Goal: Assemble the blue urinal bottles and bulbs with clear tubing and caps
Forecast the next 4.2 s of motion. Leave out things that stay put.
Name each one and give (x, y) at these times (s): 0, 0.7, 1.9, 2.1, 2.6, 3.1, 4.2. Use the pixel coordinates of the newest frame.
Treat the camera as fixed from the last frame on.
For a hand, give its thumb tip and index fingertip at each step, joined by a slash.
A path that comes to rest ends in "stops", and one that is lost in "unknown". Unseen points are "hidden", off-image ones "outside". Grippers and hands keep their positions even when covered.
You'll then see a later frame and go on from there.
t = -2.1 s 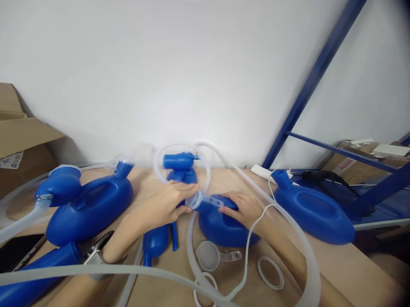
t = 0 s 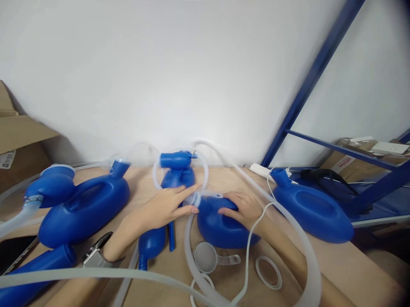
clear tubing with cap: (194, 201) (195, 199) (196, 198) (196, 199) (194, 202) (192, 205) (195, 211)
left hand: (198, 207)/(200, 184) (202, 201)/(192, 199) (205, 196)/(191, 196) (204, 199)/(192, 197) (206, 213)/(200, 184) (200, 219)/(202, 188) (192, 219)/(199, 198)
right hand: (216, 207)/(218, 198) (215, 207)/(216, 197) (214, 211)/(216, 198) (215, 211)/(216, 198) (214, 212)/(214, 198) (215, 212)/(213, 198) (218, 218)/(213, 203)

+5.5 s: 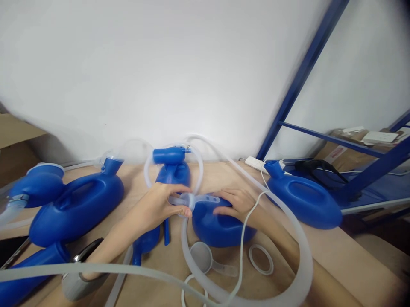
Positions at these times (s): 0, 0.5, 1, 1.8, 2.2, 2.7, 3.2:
clear tubing with cap: (188, 202) (190, 199) (190, 200) (197, 194) stops
left hand: (192, 210)/(193, 193) (194, 207)/(208, 194) (195, 206)/(209, 195) (201, 197)/(197, 199) (198, 195)/(196, 200) (196, 194)/(195, 200) (195, 195)/(195, 200)
right hand: (209, 211)/(208, 197) (211, 205)/(208, 195) (207, 202)/(212, 196) stops

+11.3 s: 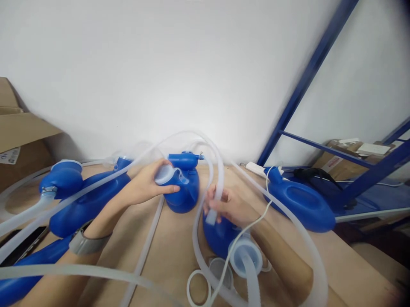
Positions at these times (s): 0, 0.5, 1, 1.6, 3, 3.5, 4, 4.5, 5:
blue bulb with handle: (168, 179) (177, 181) (188, 183) (187, 183) (184, 179) stops
clear tubing with cap: (186, 133) (197, 135) (206, 137) (204, 138) (204, 139) (199, 134) (194, 126) stops

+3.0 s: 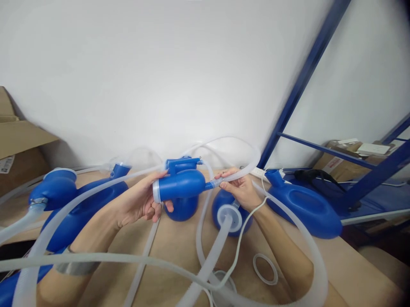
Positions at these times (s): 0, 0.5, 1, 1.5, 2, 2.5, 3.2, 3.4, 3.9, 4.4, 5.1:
blue bulb with handle: (182, 185) (187, 183) (186, 184) (186, 186) (185, 185) (188, 190) (185, 191) (186, 191) (193, 192) (191, 189) (177, 189)
clear tubing with cap: (202, 143) (197, 139) (192, 131) (193, 130) (192, 131) (193, 124) (191, 120) (191, 119) (193, 124) (195, 133) (192, 128)
left hand: (168, 171)/(171, 198) (180, 185)/(176, 184) (179, 191)/(177, 179) (179, 191)/(177, 179) (179, 189)/(177, 176) (180, 205)/(181, 177) (168, 203)/(182, 178) (172, 203)/(181, 177) (193, 209)/(181, 182) (190, 199)/(180, 182) (172, 195)/(171, 181)
right hand: (219, 183)/(222, 178) (223, 175)/(226, 163) (217, 177)/(213, 173) (214, 180)/(216, 171) (216, 177)/(219, 176) (217, 180)/(224, 180) (215, 182)/(222, 180) (215, 182)/(222, 179) (220, 178)/(228, 175) (220, 181)/(227, 174) (211, 192)/(207, 185)

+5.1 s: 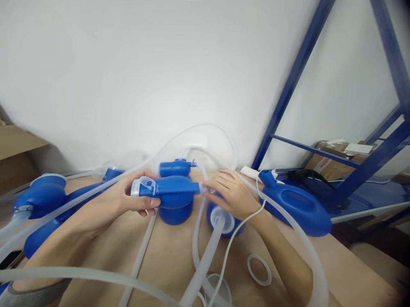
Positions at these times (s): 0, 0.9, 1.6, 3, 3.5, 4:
blue bulb with handle: (169, 192) (174, 193) (181, 202) (191, 210) (187, 200) (174, 185)
clear tubing with cap: (184, 130) (190, 143) (190, 145) (199, 157) (202, 156) (202, 145)
left hand: (163, 198)/(163, 184) (171, 202)/(167, 184) (173, 217)/(170, 188) (182, 225)/(178, 199) (189, 199)/(181, 190) (175, 185)/(169, 180)
right hand: (204, 193)/(200, 187) (206, 186)/(211, 199) (216, 179)/(223, 201) (213, 181)/(221, 205) (212, 184)/(214, 203) (220, 177)/(213, 169)

